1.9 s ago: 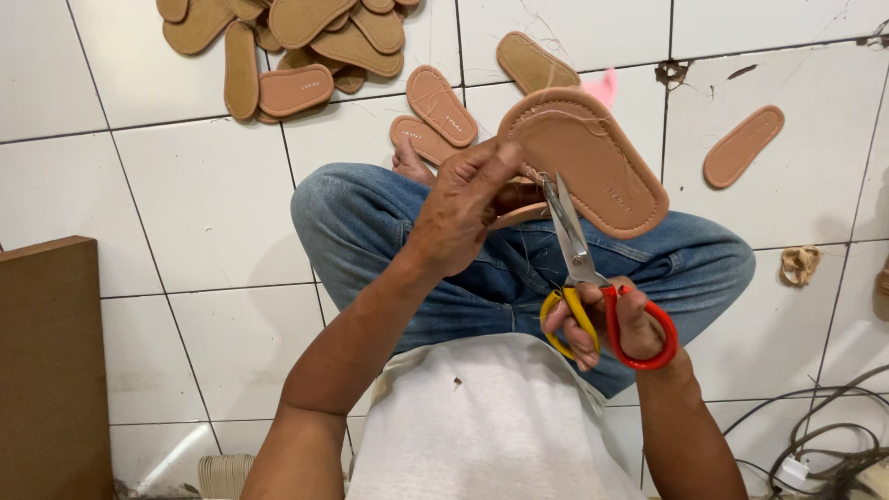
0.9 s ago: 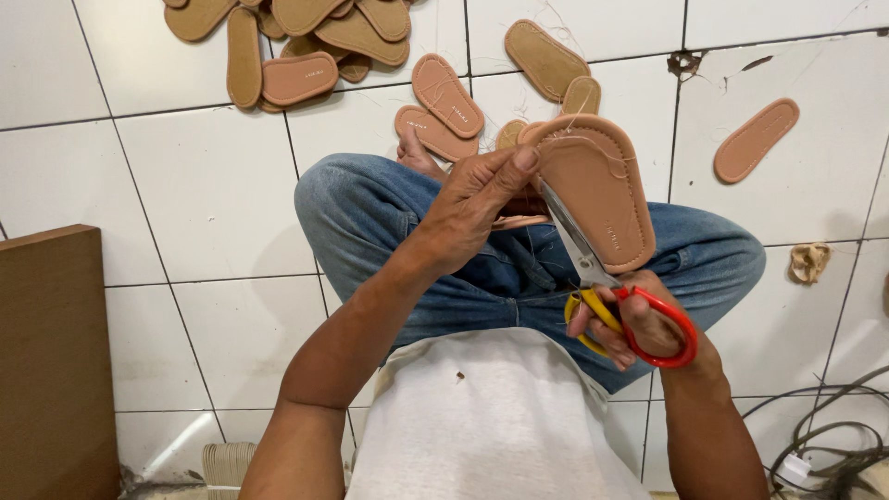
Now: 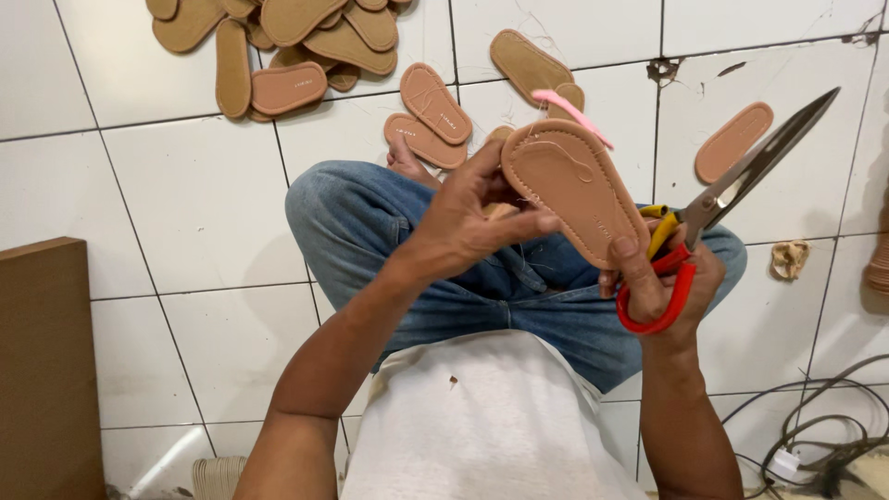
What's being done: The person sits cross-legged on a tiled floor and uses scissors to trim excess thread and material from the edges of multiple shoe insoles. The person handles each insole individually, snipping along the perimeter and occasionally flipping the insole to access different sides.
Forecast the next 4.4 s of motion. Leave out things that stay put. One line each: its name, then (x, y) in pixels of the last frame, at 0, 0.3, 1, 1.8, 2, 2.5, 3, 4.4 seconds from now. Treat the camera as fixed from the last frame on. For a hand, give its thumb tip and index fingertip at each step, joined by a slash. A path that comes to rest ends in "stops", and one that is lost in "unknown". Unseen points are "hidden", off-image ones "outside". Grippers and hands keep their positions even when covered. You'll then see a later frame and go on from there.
scissors with red and yellow handles: (702, 211) (691, 193) (565, 268) (739, 203) (730, 203) (588, 266) (575, 276) (660, 237)
salmon-pink stitched insole: (575, 192) (576, 176) (572, 190) (606, 169) (596, 173) (599, 145) (611, 133) (600, 107)
salmon-pink stitched insole: (500, 212) (488, 231) (469, 247) (507, 184) (517, 165) stops
bright pink scrap of material: (571, 112) (573, 115) (576, 122) (589, 97) (592, 91) (547, 75) (530, 99) (497, 110)
left hand: (539, 209)/(539, 160) (504, 153)/(536, 161) (496, 148)/(526, 169) (485, 149)/(476, 106) (517, 155)/(521, 117) (501, 137)/(516, 135) (501, 143)/(517, 134) (497, 153)/(512, 141)
right hand: (623, 235)/(626, 229) (634, 226)/(640, 215) (632, 297)/(549, 323) (656, 226)/(651, 232) (651, 228)/(647, 237) (651, 306)/(562, 316) (645, 302)/(556, 341) (676, 281)/(599, 275)

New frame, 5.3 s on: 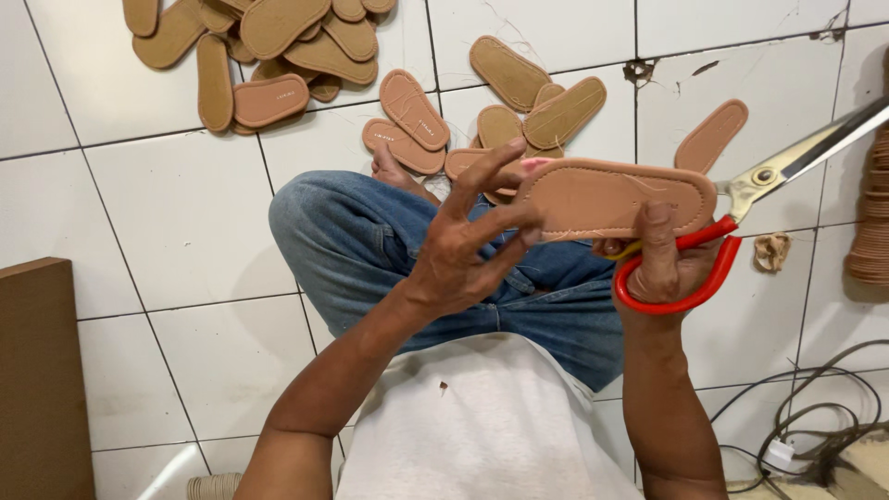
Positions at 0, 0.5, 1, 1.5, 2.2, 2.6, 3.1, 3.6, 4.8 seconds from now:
scissors with red and yellow handles: (750, 186) (658, 180) (556, 263) (623, 181) (615, 212) (597, 213) (565, 256) (549, 258) (654, 189)
salmon-pink stitched insole: (617, 200) (570, 191) (514, 105) (557, 153) (542, 183) (533, 201) (519, 147) (524, 138) (520, 193)
bright pink scrap of material: (535, 164) (524, 161) (515, 158) (506, 155) hidden hidden hidden (583, 174) hidden
left hand: (538, 235)/(538, 211) (514, 214)/(522, 212) (476, 168)/(480, 168) (498, 207)/(509, 211) (509, 147)/(505, 167) (511, 181)/(489, 191) (480, 154)/(485, 176) (471, 156)/(482, 176) (483, 195)/(478, 157)
right hand: (656, 204)/(654, 192) (625, 201)/(620, 196) (626, 296)/(536, 325) (564, 222)/(563, 215) (566, 239)/(575, 226) (563, 243)/(573, 238) (598, 297)/(541, 289) (594, 285)/(525, 307) (576, 222)/(569, 211)

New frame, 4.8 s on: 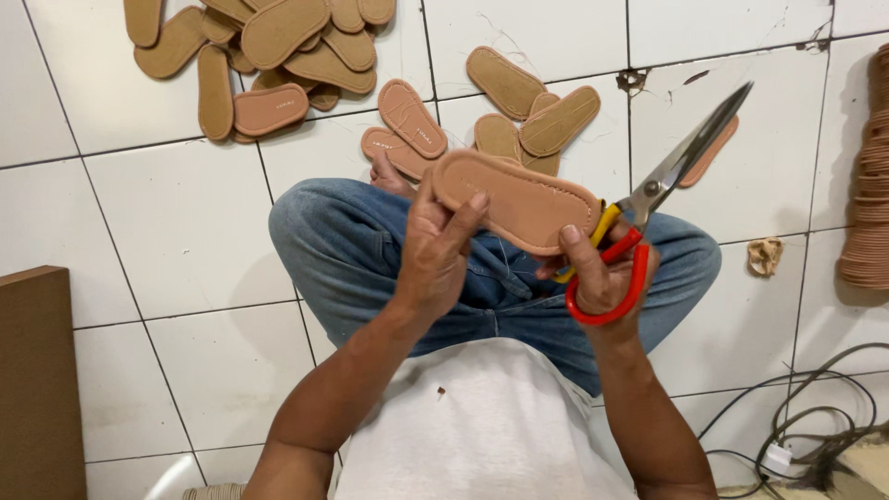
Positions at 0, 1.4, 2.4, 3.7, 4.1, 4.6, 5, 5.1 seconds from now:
scissors with red and yellow handles: (646, 197) (581, 232) (534, 287) (589, 202) (597, 210) (547, 217) (611, 234) (659, 245)
salmon-pink stitched insole: (517, 201) (487, 139) (502, 158) (530, 200) (527, 201) (535, 192) (528, 200) (514, 189)
bright pink scrap of material: hidden (464, 268) (446, 281) hidden hidden hidden hidden hidden
left hand: (480, 204)/(475, 167) (470, 186)/(497, 189) (456, 190)/(492, 220) (529, 237)/(529, 228) (524, 227)/(525, 226) (538, 235)/(539, 229) (520, 220)/(523, 212) (508, 208)/(509, 192)
right hand: (571, 230)/(564, 219) (576, 269)/(544, 257) (613, 299)/(552, 337) (554, 223)/(568, 209) (566, 229)/(589, 234) (557, 233)/(576, 239) (570, 245)/(584, 244) (587, 249)/(591, 245)

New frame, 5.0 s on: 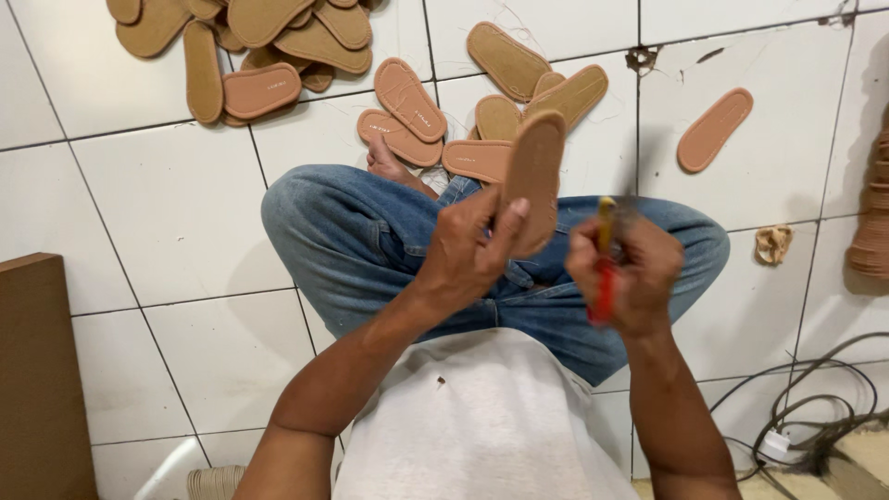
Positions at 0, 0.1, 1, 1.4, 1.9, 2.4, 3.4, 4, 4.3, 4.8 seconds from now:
scissors with red and yellow handles: (618, 219) (669, 231) (501, 223) (597, 197) (570, 223) (597, 198) (537, 203) (551, 199) (526, 186) (550, 188)
salmon-pink stitched insole: (532, 183) (517, 172) (481, 194) (489, 191) (508, 199) (495, 191) (478, 195) (479, 195) (477, 191) (488, 186)
left hand: (524, 205)/(526, 197) (510, 191)/(512, 175) (455, 157)/(486, 181) (464, 147)/(500, 164) (486, 155)/(505, 183) (474, 154)/(501, 176) (462, 158)/(490, 184) (468, 169)/(493, 194) (460, 159)/(491, 193) (466, 153)/(492, 166)
right hand: (575, 231)/(590, 229) (593, 235)/(597, 231) (487, 252)/(498, 249) (537, 224)/(533, 219) (520, 245)/(522, 247) (552, 225)/(546, 224) (490, 248)/(488, 242) (506, 228)/(514, 228) (480, 241)/(484, 236) (500, 237)/(488, 231)

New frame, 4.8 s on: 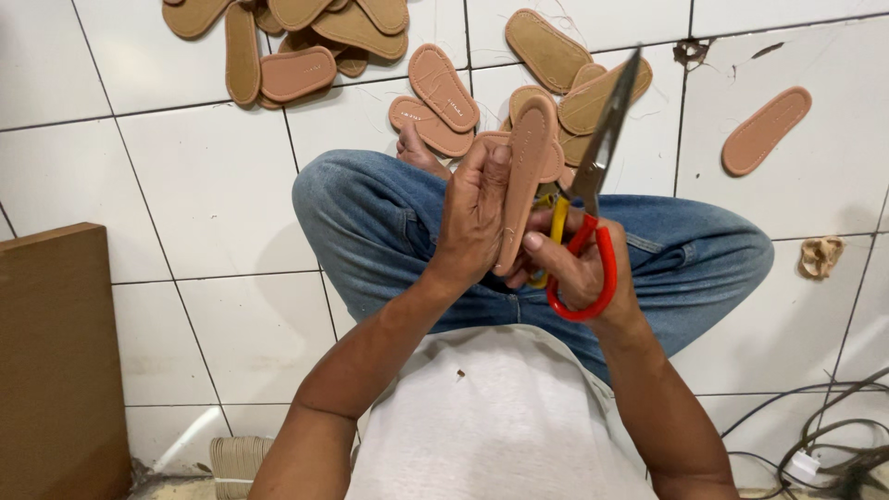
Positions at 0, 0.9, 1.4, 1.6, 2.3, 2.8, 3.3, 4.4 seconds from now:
scissors with red and yellow handles: (586, 187) (613, 223) (613, 191) (598, 261) (614, 283) (583, 275) (608, 230) (561, 168)
salmon-pink stitched insole: (524, 183) (516, 181) (520, 162) (498, 141) (492, 140) (503, 149) (496, 153) (492, 165)
left hand: (504, 148)/(529, 162) (501, 146)/(527, 179) (498, 156)/(498, 154) (481, 152)/(479, 136) (470, 152)/(466, 135) (479, 160)/(480, 143) (465, 151)/(474, 139) (460, 145)/(486, 156)
right hand: (531, 235)/(519, 228) (547, 251)/(542, 251) (559, 236)/(557, 224) (621, 288)/(556, 284) (667, 341)/(575, 333) (639, 310)/(574, 329) (541, 268)/(545, 248) (522, 239)/(511, 251)

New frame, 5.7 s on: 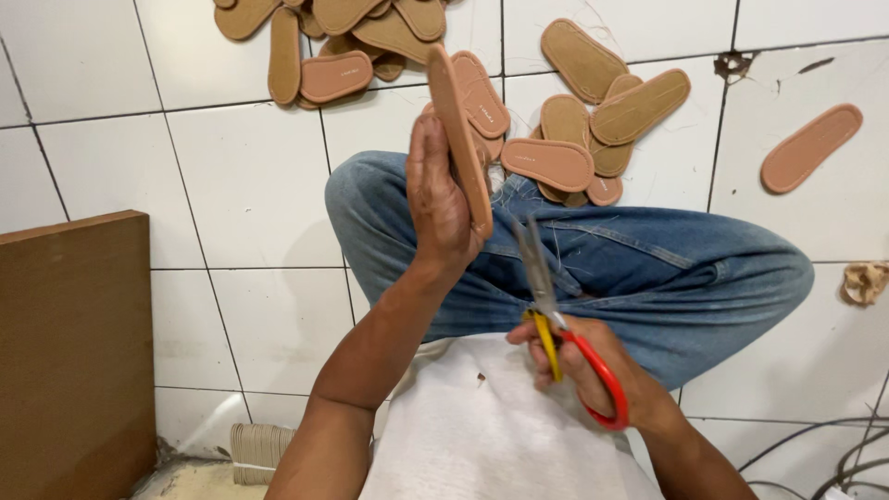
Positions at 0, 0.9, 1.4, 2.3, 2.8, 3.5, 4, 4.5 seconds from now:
scissors with red and yellow handles: (545, 299) (664, 203) (714, 236) (656, 241) (634, 218) (602, 181) (609, 179) (658, 208)
salmon-pink stitched insole: (460, 140) (540, 158) (550, 231) (540, 228) (500, 244) (531, 257) (529, 251) (559, 247)
bright pink scrap of material: hidden hidden (549, 269) (584, 185) (516, 290) hidden hidden hidden
left hand: (427, 125)/(458, 120) (524, 174)/(507, 148) (561, 245)/(575, 220) (544, 224)/(548, 189) (505, 191)/(551, 225) (529, 206)/(550, 235) (536, 199)/(554, 225) (583, 212)/(558, 209)
right hand: (567, 343)/(518, 337) (580, 238)/(593, 230) (626, 250)/(635, 230) (594, 260)/(606, 243) (569, 259)/(568, 255) (555, 247)/(546, 244) (560, 247)/(548, 241) (597, 259)/(587, 252)

